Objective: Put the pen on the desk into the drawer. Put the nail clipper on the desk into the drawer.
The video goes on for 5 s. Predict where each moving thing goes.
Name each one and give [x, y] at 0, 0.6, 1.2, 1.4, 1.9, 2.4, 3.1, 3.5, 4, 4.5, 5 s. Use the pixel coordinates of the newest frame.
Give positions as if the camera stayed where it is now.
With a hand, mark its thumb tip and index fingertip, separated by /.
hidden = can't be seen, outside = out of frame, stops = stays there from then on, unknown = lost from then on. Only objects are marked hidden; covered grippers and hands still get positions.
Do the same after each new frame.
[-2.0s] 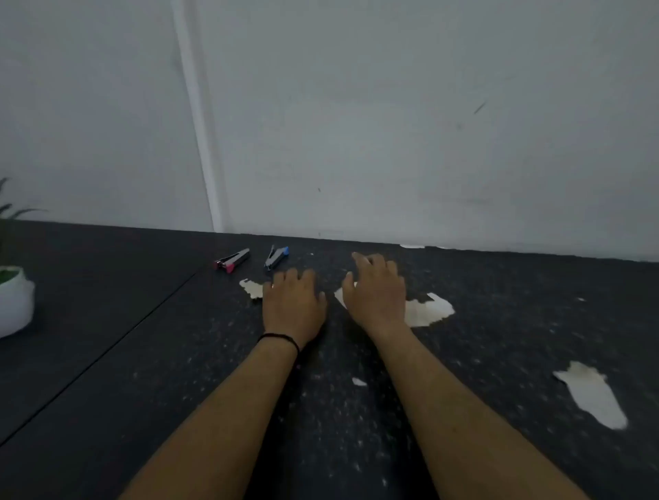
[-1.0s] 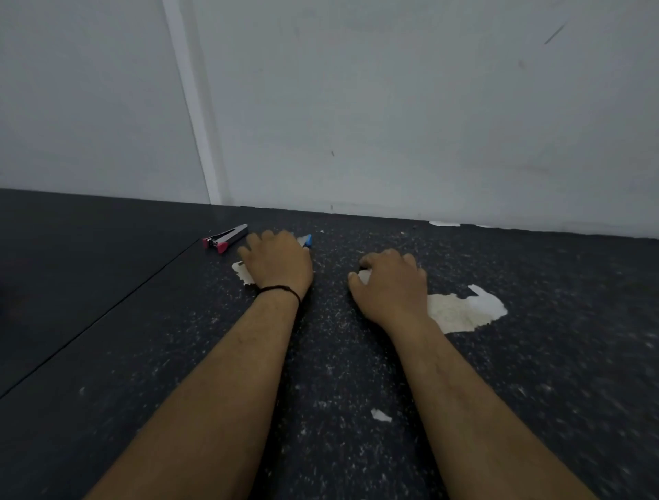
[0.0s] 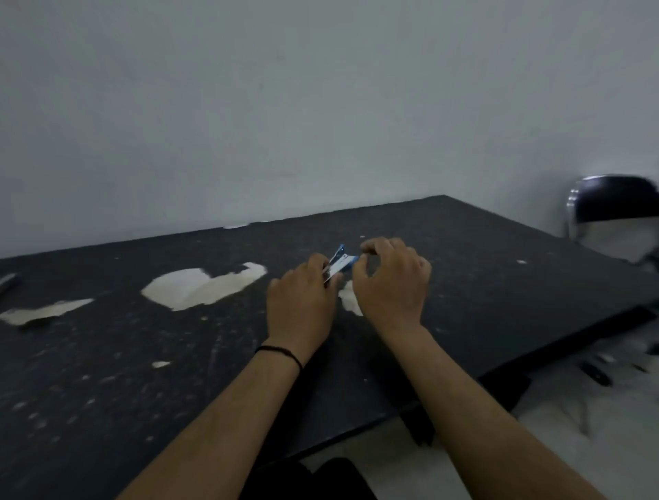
blue and silver stapler: [338, 265] [575, 325] [580, 333] [580, 335] [601, 371] [607, 395] [592, 392] stops
black desk drawer: hidden outside [599, 367] [596, 365] [620, 384] [624, 386] [631, 385] [610, 386] stops
left hand: [338, 272]/[325, 273] [576, 328]/[555, 318] [581, 337]/[561, 320] [582, 340]/[564, 322] [604, 377]/[590, 354] [593, 369]/[579, 368] [591, 357]/[598, 343] [480, 298]/[465, 272] [191, 277]/[175, 263] [24, 286]/[6, 280] outside/[2, 291]
right hand: [364, 260]/[362, 252] [596, 342]/[600, 328] [620, 380]/[611, 374] [617, 383]/[609, 377] [658, 432]/[648, 420] [651, 432]/[637, 419] outside [531, 301]/[532, 285] [235, 253]/[240, 233] [97, 284]/[75, 272] [68, 291]/[65, 276]

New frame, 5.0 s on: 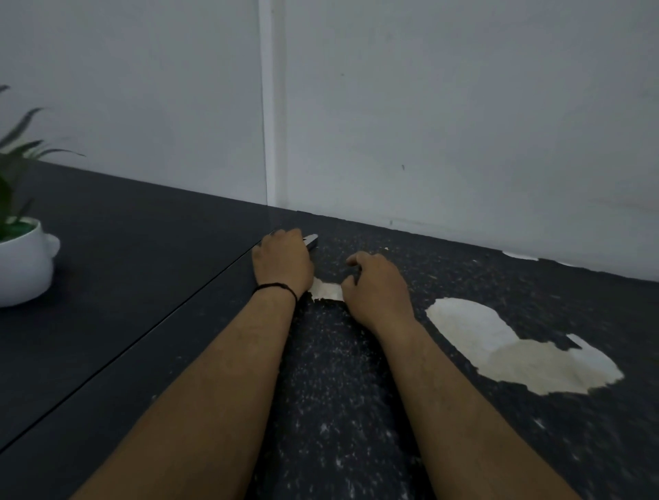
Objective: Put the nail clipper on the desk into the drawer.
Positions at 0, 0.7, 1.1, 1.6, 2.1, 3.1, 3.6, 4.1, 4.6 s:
red and silver stapler: [306, 243] [372, 267] [378, 256] [432, 285] outside hidden hidden hidden hidden
left hand: [294, 255]/[299, 249] [345, 244]/[360, 238] [343, 251]/[356, 226] [382, 282]/[376, 278] outside unknown
right hand: [351, 277]/[350, 257] [359, 270]/[357, 259] [389, 268]/[386, 271] [434, 290]/[444, 295] outside unknown

